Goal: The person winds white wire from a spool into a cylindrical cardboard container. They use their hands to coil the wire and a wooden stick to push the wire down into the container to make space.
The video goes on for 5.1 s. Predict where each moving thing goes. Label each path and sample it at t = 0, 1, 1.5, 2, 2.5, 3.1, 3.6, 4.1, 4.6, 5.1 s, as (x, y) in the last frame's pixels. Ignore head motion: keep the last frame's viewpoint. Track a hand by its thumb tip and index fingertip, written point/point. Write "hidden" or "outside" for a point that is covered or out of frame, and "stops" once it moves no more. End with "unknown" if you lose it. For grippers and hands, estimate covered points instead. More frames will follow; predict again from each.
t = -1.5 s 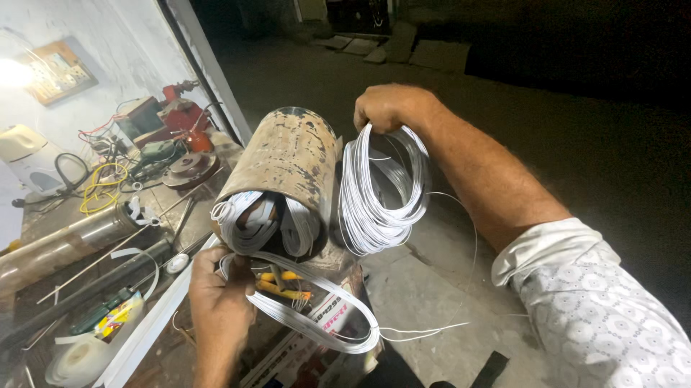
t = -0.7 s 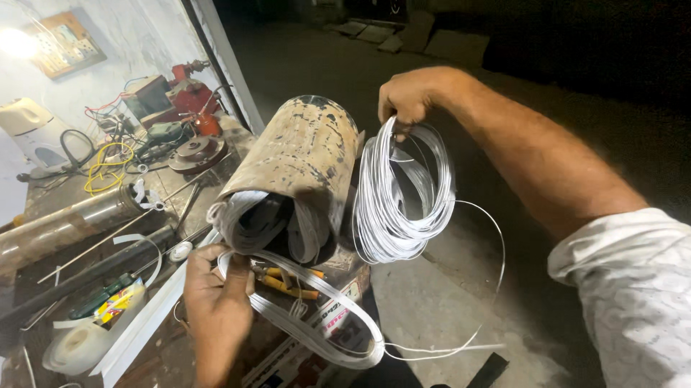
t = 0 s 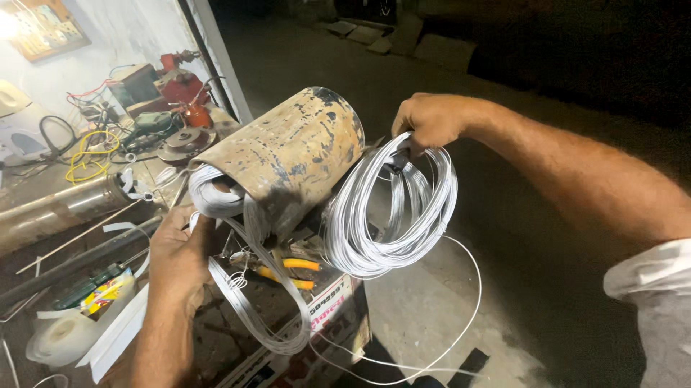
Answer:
large bundle of white wire coils: (390, 207) (394, 196) (388, 194) (382, 201) (382, 204) (380, 204) (377, 205) (379, 205) (370, 218) (371, 222)
left hand: (210, 210)/(214, 209) (217, 219)/(221, 220) (215, 221)/(219, 218) (213, 216)/(218, 213) (216, 220)/(220, 220) (216, 216)/(222, 218) (217, 218)/(222, 218) (214, 221)/(219, 220) stops
right hand: (418, 156)/(405, 152) (411, 140)/(405, 139) (404, 144)/(394, 137) (401, 163)/(385, 152) (417, 146)/(410, 133) (409, 142)/(400, 141) (401, 144)/(397, 155) (411, 158)/(386, 145) (396, 202)/(356, 181) (362, 216)/(340, 212)

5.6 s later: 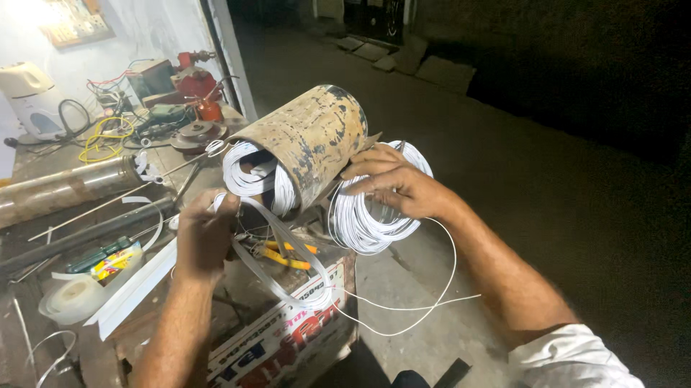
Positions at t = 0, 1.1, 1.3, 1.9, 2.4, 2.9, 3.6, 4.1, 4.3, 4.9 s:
small oval coil of white wire: (276, 254) (252, 364) (267, 348) (320, 316) (299, 322) (296, 376) outside outside outside outside
large bundle of white wire coils: (379, 200) (372, 201) (374, 186) (396, 182) stops
worn tan cylindrical casing: (298, 149) (298, 149) (298, 149) (339, 165) (307, 161) stops
left hand: (234, 198)/(239, 202) (181, 335)/(187, 318) (206, 317)/(210, 302) (291, 313)/(290, 295) (251, 291)/(258, 274) (260, 365)/(267, 317) (221, 373)/(265, 370) (248, 313)/(277, 351) (244, 321)/(277, 354) (256, 333)/(302, 309)
right hand: (372, 204)/(351, 199) (370, 213)/(371, 203) (378, 196)/(378, 189) (414, 192)/(414, 185) (338, 378)/(351, 293) outside/(355, 340) outside/(369, 375) outside (329, 382)/(335, 372) (337, 366)/(345, 368)

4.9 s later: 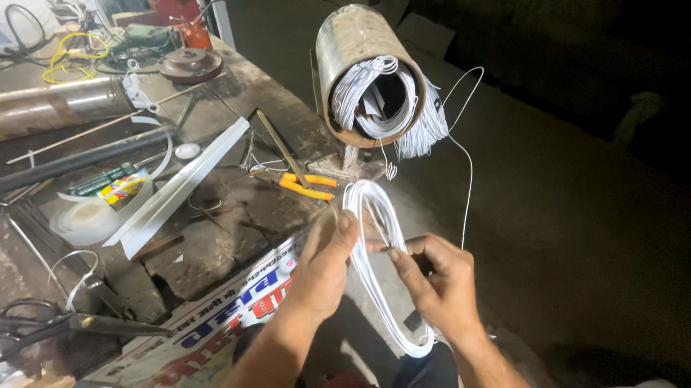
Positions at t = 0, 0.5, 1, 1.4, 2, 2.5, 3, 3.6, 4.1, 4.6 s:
small oval coil of white wire: (389, 269) (380, 265) (388, 254) (374, 243) (414, 259) (394, 283) (395, 284) (385, 290) (385, 289) (390, 287)
short piece of white tie wire: (204, 208) (204, 208) (204, 208) (204, 208) (204, 208) (206, 204) (249, 212) (341, 231) (354, 240) (397, 246)
left hand: (347, 215)/(370, 205) (328, 189)/(353, 209) (348, 215)/(369, 227) (341, 208)/(359, 218) (194, 203)/(195, 203) (198, 203)/(191, 191) (165, 167)/(169, 170) (350, 237)/(349, 237) (360, 245)/(361, 246) (383, 259)/(381, 258)
right hand: (394, 255)/(401, 257) (384, 250)/(391, 250) (393, 230)/(397, 221) (444, 215)/(437, 207) (425, 247)/(416, 233) (401, 274)/(393, 257) (404, 274)/(393, 254) (395, 272)/(379, 260) (375, 311)/(388, 247) (387, 271)/(394, 266)

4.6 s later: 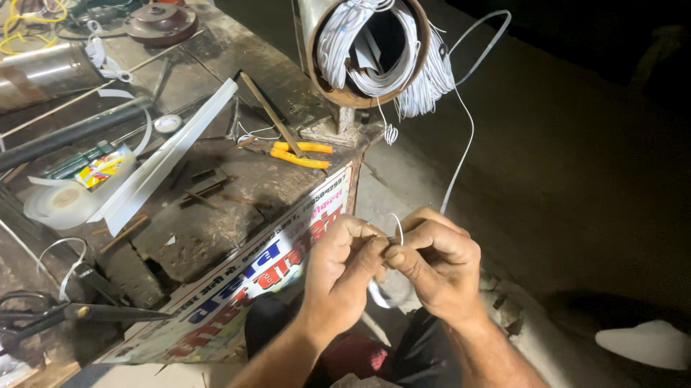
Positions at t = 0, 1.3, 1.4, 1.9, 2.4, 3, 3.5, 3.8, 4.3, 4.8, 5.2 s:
small oval coil of white wire: (391, 275) (392, 289) (389, 289) (385, 288) (393, 290) (401, 293) (406, 297) (406, 304) (400, 279) (395, 261) (367, 229)
short piece of white tie wire: (397, 228) (404, 246) (402, 246) (399, 252) (400, 243) (400, 243) (400, 243) (405, 247) hidden hidden hidden
left hand: (382, 244)/(380, 242) (387, 251)/(381, 237) (382, 251)/(380, 235) (380, 254)/(385, 242) (385, 259)/(383, 247) (387, 268)/(386, 256) (381, 255)/(375, 231) (377, 260)/(365, 229) (363, 235)/(365, 216) (368, 231)/(376, 224) (338, 230)/(354, 236)
right hand: (387, 257)/(394, 250) (419, 254)/(390, 272) (403, 279)/(389, 258) (385, 269)/(398, 245) (394, 259)/(398, 252) (405, 254)/(404, 256) (393, 248)/(394, 237) (389, 250)/(392, 240) (392, 242)/(381, 233) (397, 234)/(402, 237) (389, 245)/(389, 232)

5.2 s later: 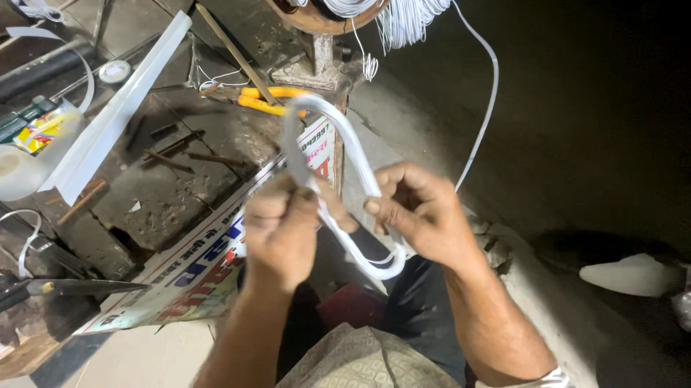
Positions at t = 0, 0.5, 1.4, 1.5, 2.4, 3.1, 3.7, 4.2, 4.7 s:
small oval coil of white wire: (345, 189) (285, 167) (313, 156) (343, 160) (384, 164) (351, 190) (371, 139) (373, 76) (405, 139)
worn tan cylindrical casing: (324, 11) (324, 11) (324, 11) (324, 11) (324, 11) (324, 11) (324, 11) (324, 11) outside
left hand: (308, 192)/(329, 198) (246, 187)/(264, 171) (232, 135)/(256, 135) (271, 140)/(287, 137) (353, 88)/(282, 24) (268, 120)/(262, 101) (299, 130)/(302, 114) (309, 6)/outside outside
right hand: (372, 206)/(371, 191) (358, 258)/(368, 224) (392, 189)/(416, 161) (371, 172)/(404, 144) (397, 92)/(400, 100) (367, 106)/(377, 94) (382, 73)/(395, 64) (388, 30)/(406, 35) (414, 72)/(413, 81)

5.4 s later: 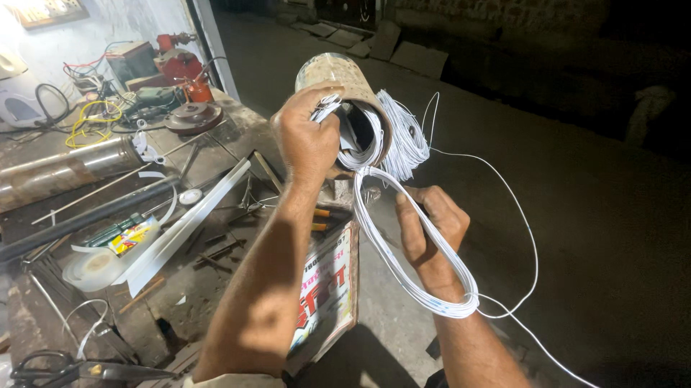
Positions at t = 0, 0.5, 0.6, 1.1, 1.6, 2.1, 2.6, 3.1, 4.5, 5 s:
small oval coil of white wire: (415, 242) (421, 208) (421, 185) (422, 202) (419, 258) (397, 305) (394, 306) (382, 272) (363, 202) (364, 201)
left hand: (326, 118)/(338, 91) (332, 104)/(353, 79) (339, 105)/(350, 80) (321, 126)/(325, 90) (323, 232)/(321, 202) (314, 206)/(349, 227) (317, 194)/(357, 195) (355, 232)/(337, 219) (331, 194)/(328, 164) (329, 193)/(330, 160)
right hand: (403, 197)/(403, 197) (395, 180)/(392, 179) (388, 173)/(383, 167) (387, 180)/(382, 183) (389, 213)/(390, 210) (373, 254)/(376, 250) (387, 252)/(387, 249) (388, 225)/(393, 218) (377, 180)/(374, 162) (372, 185)/(372, 164)

